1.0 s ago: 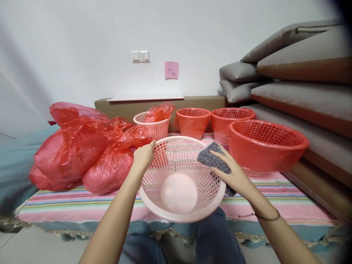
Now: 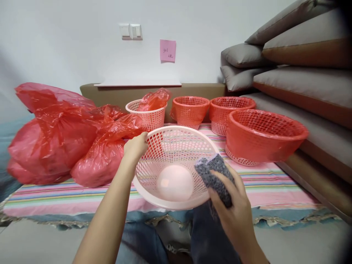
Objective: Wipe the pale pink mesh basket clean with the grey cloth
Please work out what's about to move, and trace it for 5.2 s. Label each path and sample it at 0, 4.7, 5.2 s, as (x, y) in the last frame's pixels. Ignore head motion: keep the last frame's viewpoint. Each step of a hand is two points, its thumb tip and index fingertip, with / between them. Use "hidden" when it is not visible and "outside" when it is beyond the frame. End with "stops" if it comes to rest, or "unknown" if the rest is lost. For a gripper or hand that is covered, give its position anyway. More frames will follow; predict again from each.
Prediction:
pale pink mesh basket: (176, 168) (178, 180) (179, 178)
grey cloth with purple trim: (215, 177) (224, 176) (223, 175)
right hand: (211, 188)/(210, 172) (220, 180)/(218, 169) (220, 180)/(218, 167)

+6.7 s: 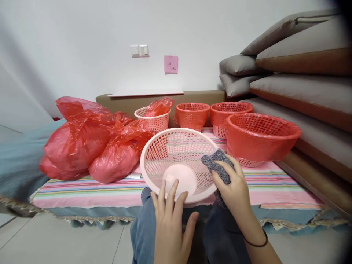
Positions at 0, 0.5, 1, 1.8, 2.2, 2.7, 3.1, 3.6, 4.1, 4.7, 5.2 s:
pale pink mesh basket: (180, 167) (179, 169) (179, 168) (182, 153) (184, 154) (186, 153) (185, 146) (179, 148) (181, 150) stops
grey cloth with purple trim: (219, 166) (218, 166) (216, 166) (215, 148) (210, 158) (211, 135) (214, 141) (209, 132) (212, 133) stops
right hand: (214, 170)/(213, 162) (213, 172)/(213, 163) (213, 171)/(213, 163) (213, 151)/(213, 146) (207, 161)/(207, 155) (209, 134)/(206, 133) (209, 138)/(209, 140) (209, 128)/(207, 126) (211, 129)/(209, 127) (210, 130)/(210, 127) (213, 130)/(213, 130)

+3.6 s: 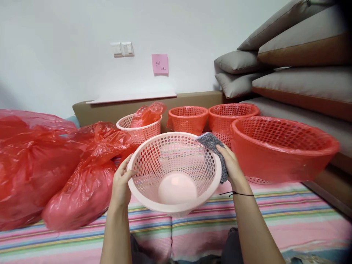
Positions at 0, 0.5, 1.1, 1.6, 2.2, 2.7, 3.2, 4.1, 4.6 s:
grey cloth with purple trim: (215, 150) (221, 152) (219, 152) (218, 147) (232, 150) (327, 180) outside outside outside
left hand: (138, 169)/(135, 155) (136, 169)/(135, 155) (136, 168)/(135, 154) (135, 169)/(133, 153) (139, 164)/(138, 154) (117, 218)/(118, 193) outside outside outside
right hand: (215, 146)/(211, 140) (219, 147)/(214, 143) (217, 150)/(215, 143) (220, 147)/(218, 144) (228, 147)/(233, 137) outside/(342, 131) outside outside outside

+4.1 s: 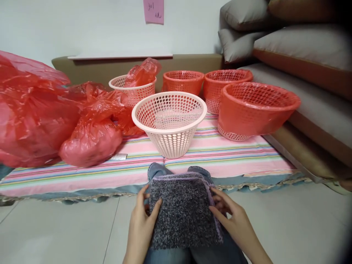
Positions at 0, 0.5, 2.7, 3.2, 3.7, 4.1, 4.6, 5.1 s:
grey cloth with purple trim: (183, 212) (183, 211) (183, 213) (187, 213) (185, 212) (182, 208) (182, 204) (180, 200)
left hand: (160, 197)/(149, 185) (161, 186)/(169, 177) (172, 232)/(165, 240) (167, 189)/(170, 186) (160, 187)/(163, 190) (156, 184)/(158, 185) (155, 176)/(155, 178) (144, 193)/(157, 190)
right hand: (211, 204)/(210, 189) (200, 188)/(193, 174) (202, 224)/(193, 206) (207, 192)/(205, 180) (210, 194)/(203, 193) (202, 180)/(197, 176) (201, 176)/(201, 168) (190, 225)/(186, 227)

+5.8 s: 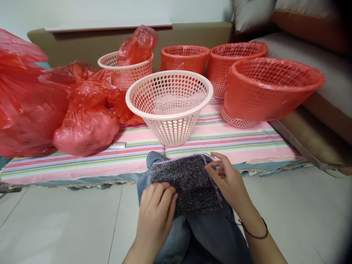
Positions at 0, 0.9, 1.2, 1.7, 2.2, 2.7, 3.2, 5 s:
grey cloth with purple trim: (186, 185) (185, 190) (189, 190) (181, 190) (186, 190) (185, 190) (165, 191) (147, 223)
left hand: (174, 196)/(177, 192) (170, 209)/(172, 213) (186, 194)/(186, 175) (177, 195)/(180, 177) (174, 198)/(178, 181) (185, 206)/(183, 174) (152, 196)/(155, 189) (139, 224)/(141, 205)
right hand: (207, 167)/(210, 156) (211, 188)/(215, 174) (215, 189)/(216, 176) (188, 187)/(180, 172) (207, 193)/(202, 175) (206, 196)/(197, 178) (165, 207)/(151, 188) unknown

